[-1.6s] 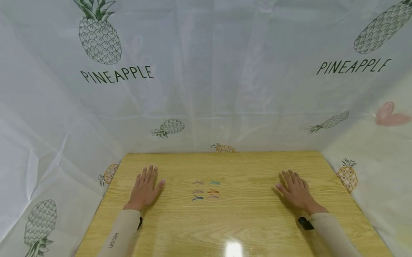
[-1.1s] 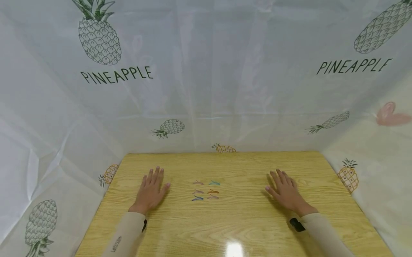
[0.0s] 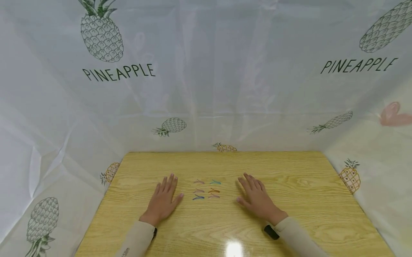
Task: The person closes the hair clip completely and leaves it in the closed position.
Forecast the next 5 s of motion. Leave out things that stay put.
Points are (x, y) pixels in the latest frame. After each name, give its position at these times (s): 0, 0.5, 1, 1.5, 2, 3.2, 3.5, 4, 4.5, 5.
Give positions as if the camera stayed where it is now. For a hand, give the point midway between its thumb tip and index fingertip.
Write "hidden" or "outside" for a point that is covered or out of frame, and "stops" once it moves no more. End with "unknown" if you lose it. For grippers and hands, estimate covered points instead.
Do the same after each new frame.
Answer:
blue hair clip: (199, 197) (199, 197) (199, 197) (199, 197) (199, 197) (199, 198) (201, 198) (205, 201) (210, 205) (213, 209)
left hand: (179, 189) (184, 195) (188, 200) (191, 203) (195, 204) (196, 205) (198, 200) (203, 206) (208, 210) (210, 215)
right hand: (240, 191) (227, 195) (218, 198) (210, 202) (206, 202) (204, 201) (207, 200) (211, 204) (214, 209) (218, 213)

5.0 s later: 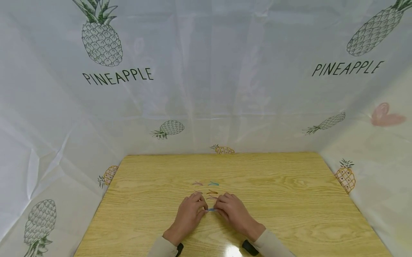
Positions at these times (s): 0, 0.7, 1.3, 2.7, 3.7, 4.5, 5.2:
blue hair clip: (211, 210) (214, 215) (215, 218) (221, 213) (231, 206) (231, 206) hidden
left hand: (208, 216) (211, 222) (212, 226) (219, 218) (229, 212) (227, 210) (207, 202)
right hand: (215, 214) (217, 219) (218, 222) (225, 218) (234, 211) (233, 210) (220, 201)

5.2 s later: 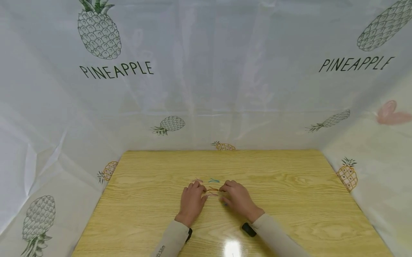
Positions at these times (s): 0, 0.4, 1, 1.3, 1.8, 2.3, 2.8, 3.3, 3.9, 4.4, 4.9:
pink hair clip: (213, 195) (213, 195) (213, 195) (214, 196) (213, 200) (214, 201) (213, 204) (213, 207) stops
left hand: (208, 199) (210, 200) (211, 200) (212, 199) (211, 204) (211, 205) (209, 210) (211, 213) stops
right hand: (221, 199) (218, 199) (219, 200) (218, 201) (218, 203) (217, 204) (216, 208) stops

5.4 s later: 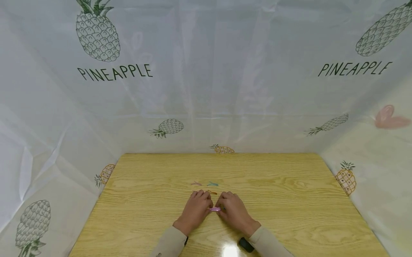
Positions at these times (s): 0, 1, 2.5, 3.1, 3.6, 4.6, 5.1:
pink hair clip: hidden (197, 192) (196, 193) (197, 193) (200, 197) (215, 207) (218, 212)
left hand: (212, 214) (197, 199) (195, 199) (195, 199) (198, 201) (212, 211) (216, 218)
right hand: (218, 213) (216, 205) (199, 196) (201, 197) (203, 200) (219, 210) (221, 217)

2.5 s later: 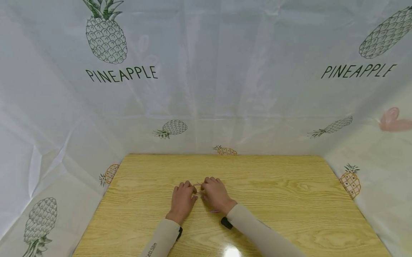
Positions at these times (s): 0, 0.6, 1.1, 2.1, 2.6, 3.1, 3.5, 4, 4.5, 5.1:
pink hair clip: (199, 193) (199, 194) (202, 197) (218, 208) (221, 212) (219, 211) (225, 209) (239, 207) (248, 208) (250, 209)
left hand: (198, 199) (198, 200) (201, 202) (215, 212) (218, 218) (217, 216) (224, 214) (238, 214) (247, 214) (249, 214)
right hand: (202, 196) (203, 198) (206, 201) (222, 211) (224, 218) (224, 216) (229, 215) (243, 213) (252, 214) (254, 214)

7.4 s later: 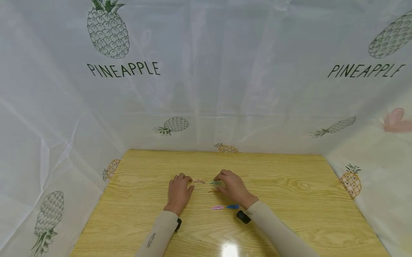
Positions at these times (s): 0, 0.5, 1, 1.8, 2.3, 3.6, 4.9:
orange hair clip: (214, 191) (214, 191) (214, 191) (216, 191) (218, 195) (220, 203) (210, 204)
left hand: (194, 187) (205, 193) (212, 196) (214, 194) (216, 199) (218, 209) (208, 209)
right hand: (216, 188) (214, 191) (219, 194) (222, 198) (225, 200) (224, 209) (214, 209)

